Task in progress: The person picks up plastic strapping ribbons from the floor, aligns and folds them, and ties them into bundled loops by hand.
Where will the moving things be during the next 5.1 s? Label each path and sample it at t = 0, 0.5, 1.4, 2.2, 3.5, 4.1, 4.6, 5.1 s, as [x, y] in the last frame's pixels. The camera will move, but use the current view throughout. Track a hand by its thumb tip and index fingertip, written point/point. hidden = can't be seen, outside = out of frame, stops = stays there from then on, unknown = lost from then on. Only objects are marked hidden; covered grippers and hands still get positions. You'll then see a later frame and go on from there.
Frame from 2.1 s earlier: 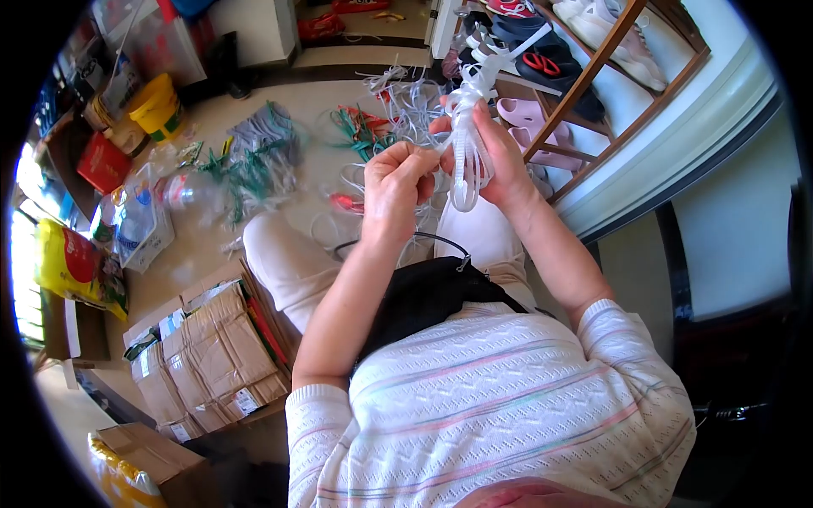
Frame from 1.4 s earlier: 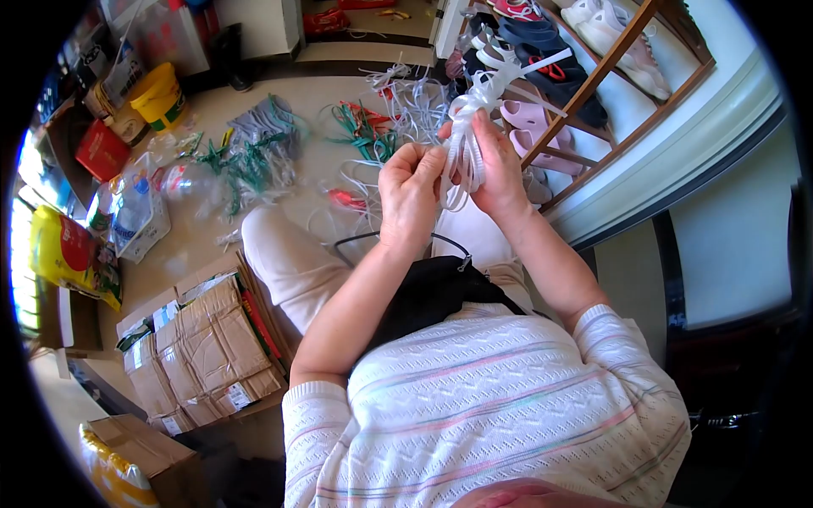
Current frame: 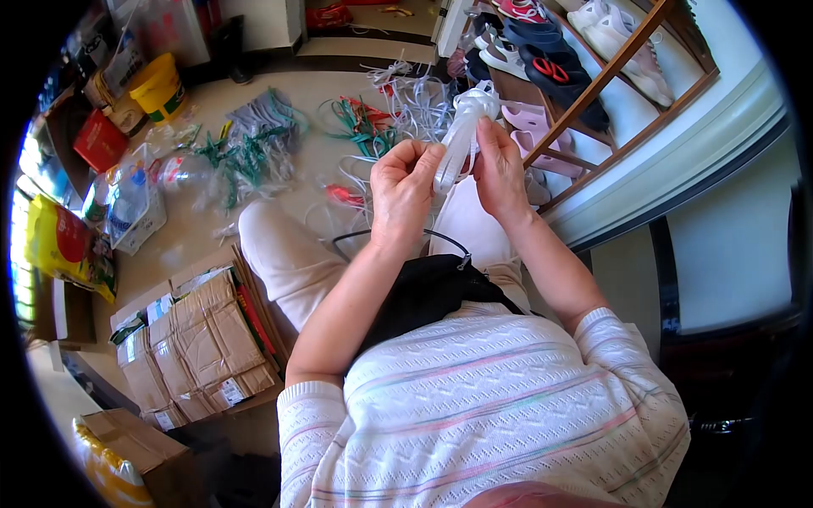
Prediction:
white plastic strapping bundle: [464, 132] [460, 145] [460, 155] [458, 141] [442, 135] [347, 138] hidden hidden
left hand: [438, 145]/[441, 159] [441, 157]/[440, 172] [449, 166]/[447, 169] [443, 165]/[437, 164] [427, 164]/[432, 150] [329, 149]/[346, 148] [311, 138]/[308, 139] [320, 112]/[316, 111]
right hand: [486, 119]/[459, 125] [467, 145]/[461, 151] [467, 170]/[466, 162] [465, 156]/[462, 154] [459, 170]/[453, 146] [447, 180]/[437, 160] [422, 188]/[415, 182] [411, 195]/[412, 195]

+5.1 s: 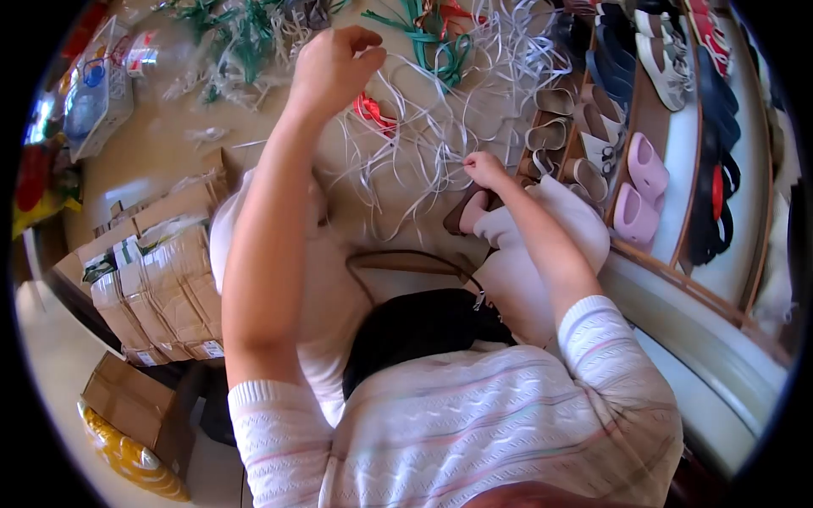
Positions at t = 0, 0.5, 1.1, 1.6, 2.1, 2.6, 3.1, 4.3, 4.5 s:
long white plastic strapping ribbon: hidden [431, 156] [536, 51] [547, 165] [528, 96] [473, 104] [597, 32] [487, 132] [546, 108]
left hand: [381, 51]/[373, 36] [410, 72]/[407, 59] [393, 37]/[392, 34] outside [460, 37]/[500, 74] [414, 21]/[457, 52] outside [483, 114]/[481, 116] [453, 87]/[452, 85]
right hand: [465, 167]/[465, 162] [430, 164]/[433, 166] [617, 95]/[606, 93] unknown

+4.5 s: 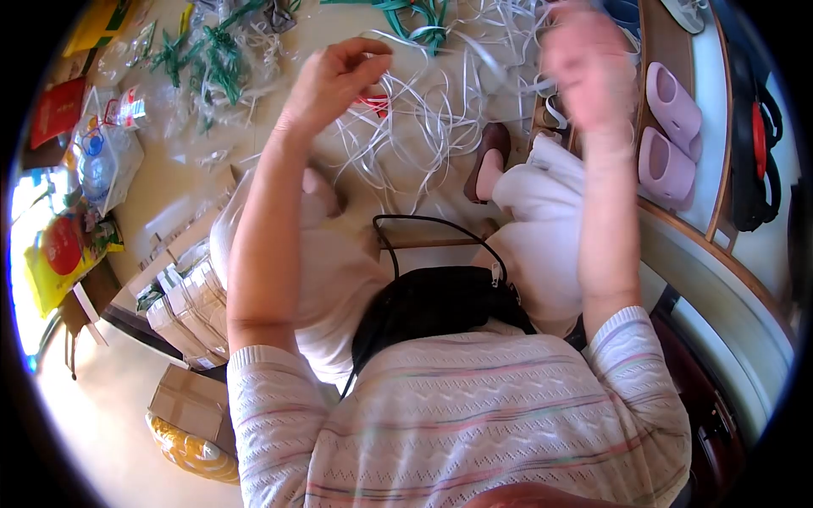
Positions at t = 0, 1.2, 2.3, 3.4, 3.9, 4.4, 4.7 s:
long white plastic strapping ribbon: [489, 61] [499, 76] [606, 394] [645, 324] [601, 441] [538, 494] outside
left hand: [382, 68]/[386, 63] outside [466, 390]/[470, 370] [506, 415]/[543, 410] [577, 482]/[600, 479] outside/[577, 481] outside/[557, 491]
right hand: [579, 35]/[557, 29] [596, 69]/[578, 66] [717, 400]/[717, 400] [698, 305]/[697, 323] [643, 411]/[630, 402] [604, 496]/[586, 495] outside

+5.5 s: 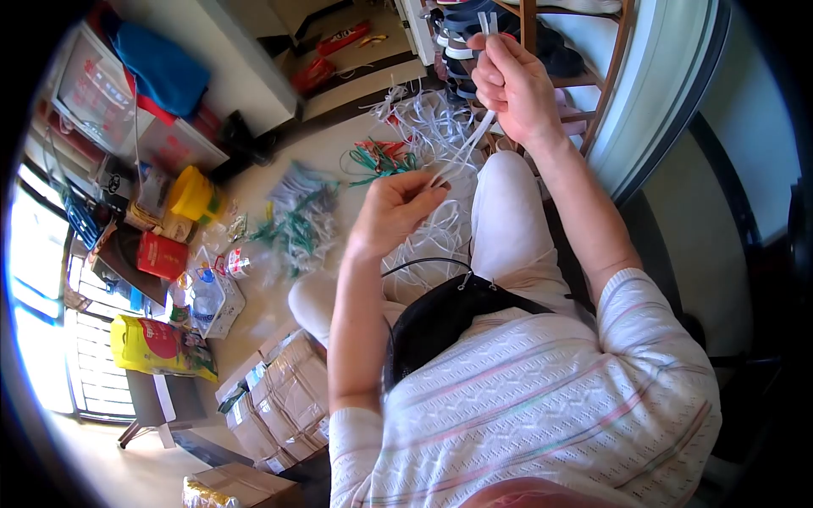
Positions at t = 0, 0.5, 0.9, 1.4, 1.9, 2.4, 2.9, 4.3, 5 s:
long white plastic strapping ribbon: [473, 140] [380, 177] [357, 230] [368, 166] [420, 96] [410, 193] [418, 191] [380, 190] [391, 182]
left hand: [442, 194]/[446, 192] [301, 149]/[326, 145] [285, 140]/[304, 161] [282, 113]/[317, 105] [440, 190]/[437, 185] [392, 194]/[392, 148] [390, 203]/[387, 178] [328, 108]/[342, 111] [406, 114]/[399, 81]
right hand: [494, 42]/[469, 46] [449, 147]/[435, 160] [461, 131]/[447, 132] [389, 170]/[406, 198] [414, 102]/[422, 115] [434, 215]/[445, 229] [453, 202]/[471, 214] [376, 226]/[378, 227] [373, 51]/[381, 80]

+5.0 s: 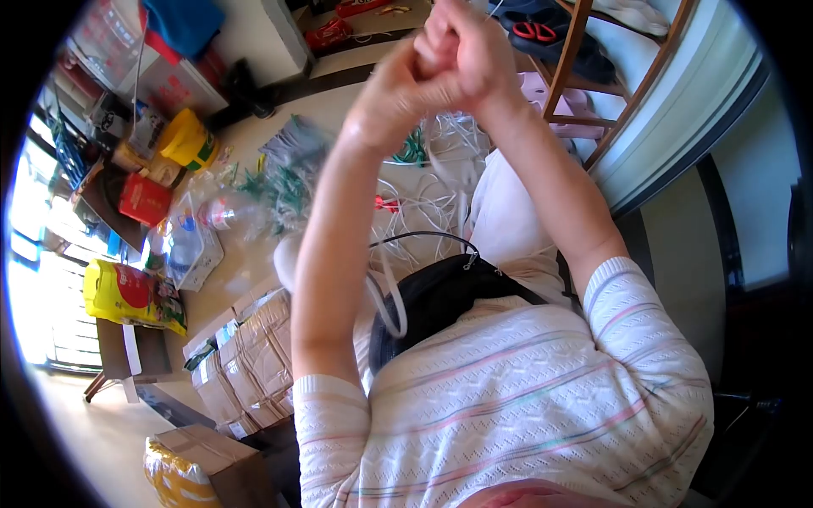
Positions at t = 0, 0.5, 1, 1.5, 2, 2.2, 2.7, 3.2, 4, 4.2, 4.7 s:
long white plastic strapping ribbon: [429, 140] [413, 59] [418, 42] [436, 158] [419, 160] [417, 176] [411, 220] [362, 127] [373, 124] [365, 149] [419, 172]
left hand: [463, 72]/[456, 39] [356, 106]/[348, 97] [351, 181]/[338, 161] [434, 181]/[436, 125] [422, 185]/[415, 178] [410, 187]/[410, 153] [419, 183]/[439, 213] [352, 140]/[359, 164] [382, 140]/[378, 148] [362, 155]/[357, 177] [409, 188]/[403, 183]
right hand: outside/[445, 30] outside [455, 61]/[458, 60] [426, 179]/[420, 173] [447, 152]/[463, 168] [437, 177]/[455, 182] [438, 200]/[455, 178] [457, 140]/[449, 152] [411, 184]/[426, 199] [440, 213]/[444, 206] [442, 181]/[461, 168]

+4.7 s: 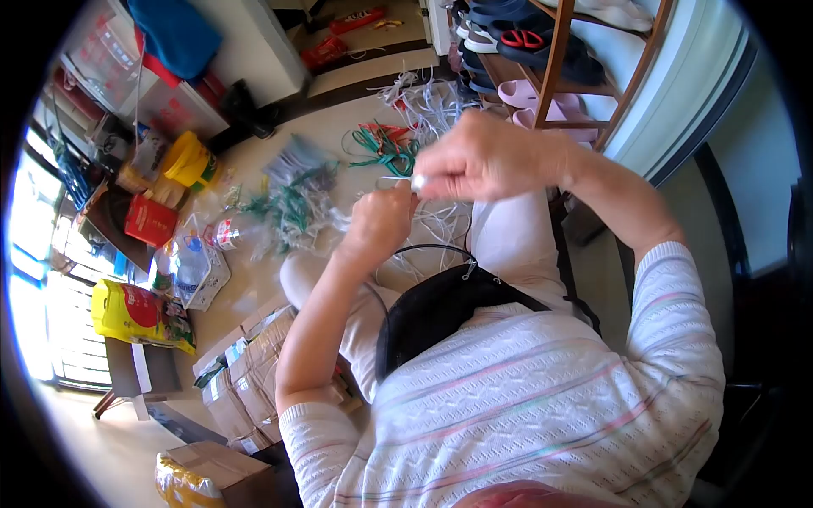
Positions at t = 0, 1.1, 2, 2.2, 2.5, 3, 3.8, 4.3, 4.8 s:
long white plastic strapping ribbon: [413, 188] [432, 204] [410, 188] [415, 219] [358, 168] [324, 127] [282, 139] [310, 123] [344, 148]
left hand: [406, 203]/[400, 198] [421, 210]/[426, 203] [397, 187]/[407, 176] [391, 220]/[411, 212] [332, 178]/[334, 169] [326, 140]/[326, 129] [297, 142]/[300, 133] [322, 128]/[327, 115] [328, 188]/[322, 166]
right hand: [431, 196]/[449, 183] [428, 83]/[429, 85] [426, 185]/[435, 176] [424, 137]/[440, 156] [394, 183]/[417, 207] [358, 188]/[355, 216] [385, 205]/[394, 190] [350, 184]/[339, 172] [377, 183]/[399, 201]

